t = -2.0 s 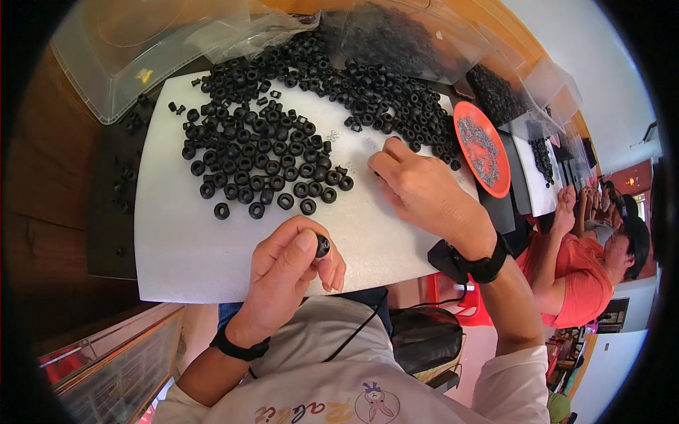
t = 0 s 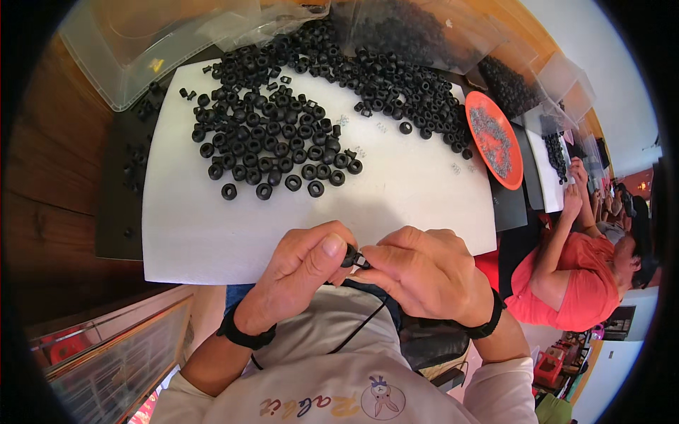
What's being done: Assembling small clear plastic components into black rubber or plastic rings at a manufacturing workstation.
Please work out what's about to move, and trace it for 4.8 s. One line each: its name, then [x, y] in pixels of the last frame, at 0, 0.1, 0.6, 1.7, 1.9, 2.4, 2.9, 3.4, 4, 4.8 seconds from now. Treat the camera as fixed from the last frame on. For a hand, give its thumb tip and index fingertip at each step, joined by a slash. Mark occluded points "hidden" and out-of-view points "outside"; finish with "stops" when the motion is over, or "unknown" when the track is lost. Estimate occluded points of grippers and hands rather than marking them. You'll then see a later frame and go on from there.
black round plastic ring: [348, 257] [348, 258] [348, 271] [340, 266] [341, 270] [336, 251] [338, 225] [344, 217] stops
small black plastic insert: [362, 262] [360, 265] [356, 279] [346, 272] [347, 274] [342, 256] [349, 225] [352, 210] stops
left hand: [334, 231]/[345, 264] [336, 235]/[344, 265] [344, 251]/[349, 276] [335, 230]/[344, 278] [337, 237]/[347, 276] [326, 219]/[341, 267] [319, 209]/[350, 233] [334, 212]/[357, 216] [342, 221]/[360, 223] [348, 225]/[361, 232]
right hand: [359, 277]/[372, 252] [357, 283]/[371, 258] [355, 294]/[354, 239] [337, 293]/[331, 234] [338, 296]/[329, 231] [337, 280]/[327, 220] [340, 251]/[349, 219] [351, 235]/[357, 195] [363, 242]/[366, 202] [357, 224]/[375, 228]

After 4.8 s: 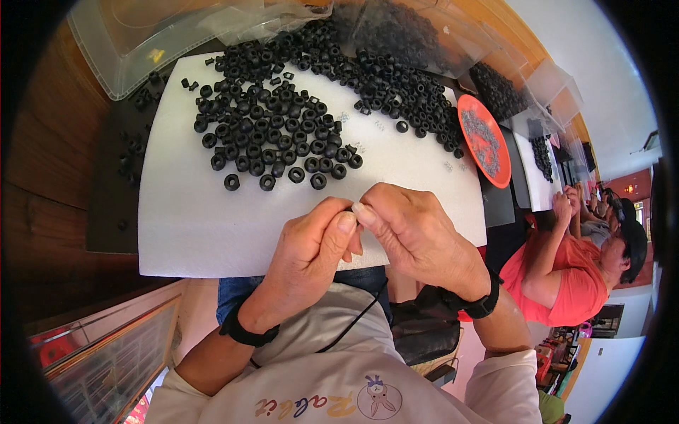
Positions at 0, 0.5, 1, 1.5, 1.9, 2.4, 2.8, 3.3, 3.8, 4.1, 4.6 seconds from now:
black round plastic ring: [348, 211] [346, 208] [345, 205] [348, 205] [353, 209] [327, 198] [331, 208] [338, 210] [344, 217] [342, 223] [340, 241]
left hand: [351, 216]/[361, 224] [340, 206]/[357, 211] [343, 206]/[353, 204] [346, 207]/[353, 205] [350, 210]/[363, 219] [306, 187]/[339, 211] [315, 197]/[342, 221] [324, 201]/[345, 224] [333, 209]/[351, 226] [331, 213]/[352, 231] [332, 232]/[348, 249]
right hand: [361, 214]/[377, 220] [360, 223]/[379, 204] [347, 222]/[362, 195] [353, 224]/[366, 195] [368, 202]/[366, 193] [397, 195]/[390, 191] [415, 185]/[411, 184] [393, 124]/[389, 115] [389, 102]/[377, 94] [376, 116]/[371, 109] [374, 218]/[382, 202]

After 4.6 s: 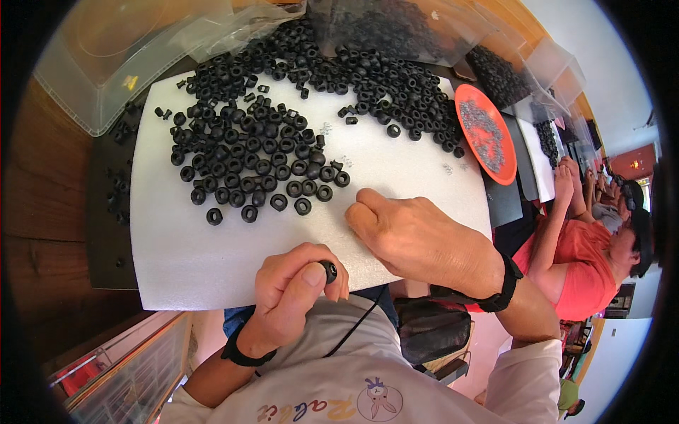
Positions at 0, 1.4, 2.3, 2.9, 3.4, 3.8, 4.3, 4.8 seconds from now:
black round plastic ring: [328, 271] [333, 265] [331, 261] [318, 258] [323, 259] [328, 261] [336, 269] [342, 274]
small black plastic insert: [351, 121] [351, 121] [341, 115] [364, 189] [344, 262] [346, 265] [356, 272] [356, 279]
left hand: [317, 265]/[338, 277] [323, 261]/[342, 272] [319, 252]/[340, 267] [300, 243]/[325, 265] [306, 241]/[325, 276] [314, 244]/[327, 276] [323, 250]/[329, 286] [331, 253]/[330, 290]
right hand: [367, 235]/[374, 219] [367, 107]/[362, 101] [356, 115]/[349, 108] [369, 195]/[369, 186] [350, 265]/[347, 255] [352, 270]/[350, 248] [369, 276]/[363, 254] [357, 286]/[361, 269]

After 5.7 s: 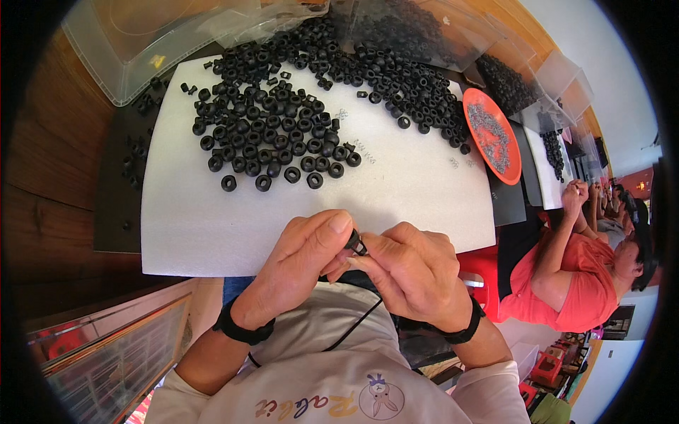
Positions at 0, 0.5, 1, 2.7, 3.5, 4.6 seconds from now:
black round plastic ring: [351, 240] [346, 239] [348, 238] [334, 232] [342, 242] [320, 252]
small black plastic insert: [360, 248] [364, 247] [358, 247] [345, 243] [352, 249] hidden
left hand: [342, 212]/[340, 256] [336, 212]/[335, 257] [335, 209]/[333, 258] [323, 205]/[332, 253] [332, 213]/[336, 262] [318, 222]/[330, 266]
right hand: [360, 257]/[365, 236] [362, 264]/[371, 238] [354, 267]/[364, 239] [338, 263]/[344, 222] [350, 266]/[362, 236] [326, 266]/[323, 238]

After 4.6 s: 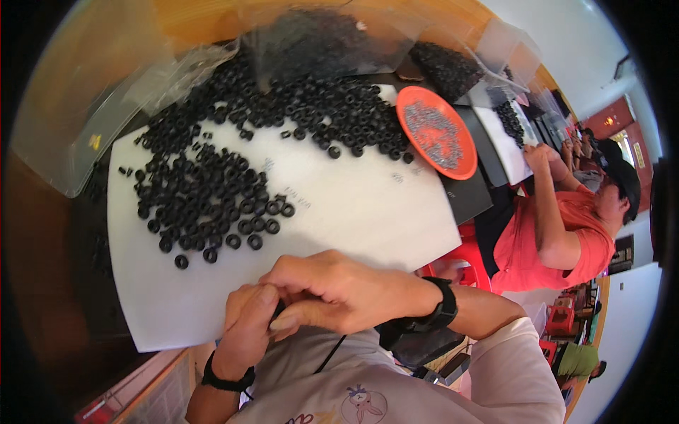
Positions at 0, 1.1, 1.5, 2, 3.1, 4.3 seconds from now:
black round plastic ring: [278, 308] [289, 293] [292, 285] [286, 277] [292, 260] [288, 261]
small black plastic insert: hidden [294, 298] [300, 287] [293, 271] [295, 255] [293, 252]
left hand: [266, 285]/[292, 315] [267, 273]/[296, 305] [273, 274]/[304, 297] [269, 268]/[299, 277] [288, 265]/[302, 251] [279, 263]/[300, 255]
right hand: [282, 325]/[273, 300] [292, 311]/[283, 279] [312, 296]/[303, 282] [299, 298]/[301, 269] [304, 278]/[296, 242] [296, 288]/[307, 247]

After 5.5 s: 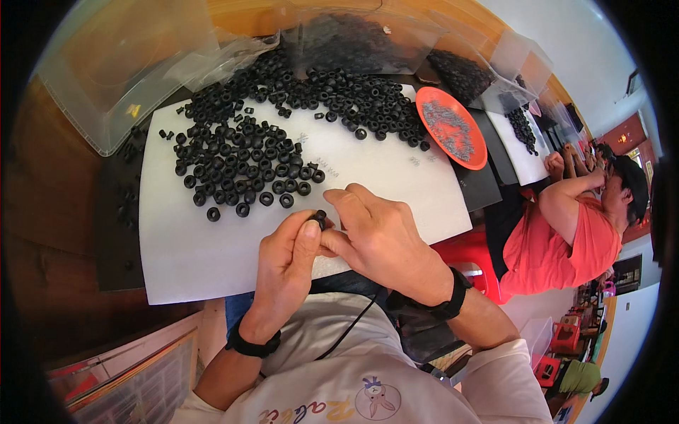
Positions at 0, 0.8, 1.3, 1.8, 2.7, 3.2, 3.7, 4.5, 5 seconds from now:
black round plastic ring: [316, 223] [318, 226] [319, 227] [312, 228] [291, 218] [304, 231] [304, 222] [316, 213] [298, 216]
left hand: [313, 222]/[326, 220] [313, 221]/[323, 220] [308, 223]/[331, 228] [301, 221]/[326, 233] [272, 217]/[307, 215] [292, 227]/[310, 216] [292, 219]/[316, 221] [311, 210]/[325, 213] [287, 215]/[308, 209]
right hand: [327, 233]/[332, 203] [329, 244]/[326, 212] [332, 224]/[338, 217] [351, 195]/[340, 186] [361, 192]/[351, 172] [319, 244]/[305, 209] [380, 147]/[369, 116] [348, 150]/[335, 119] [344, 229]/[330, 193]

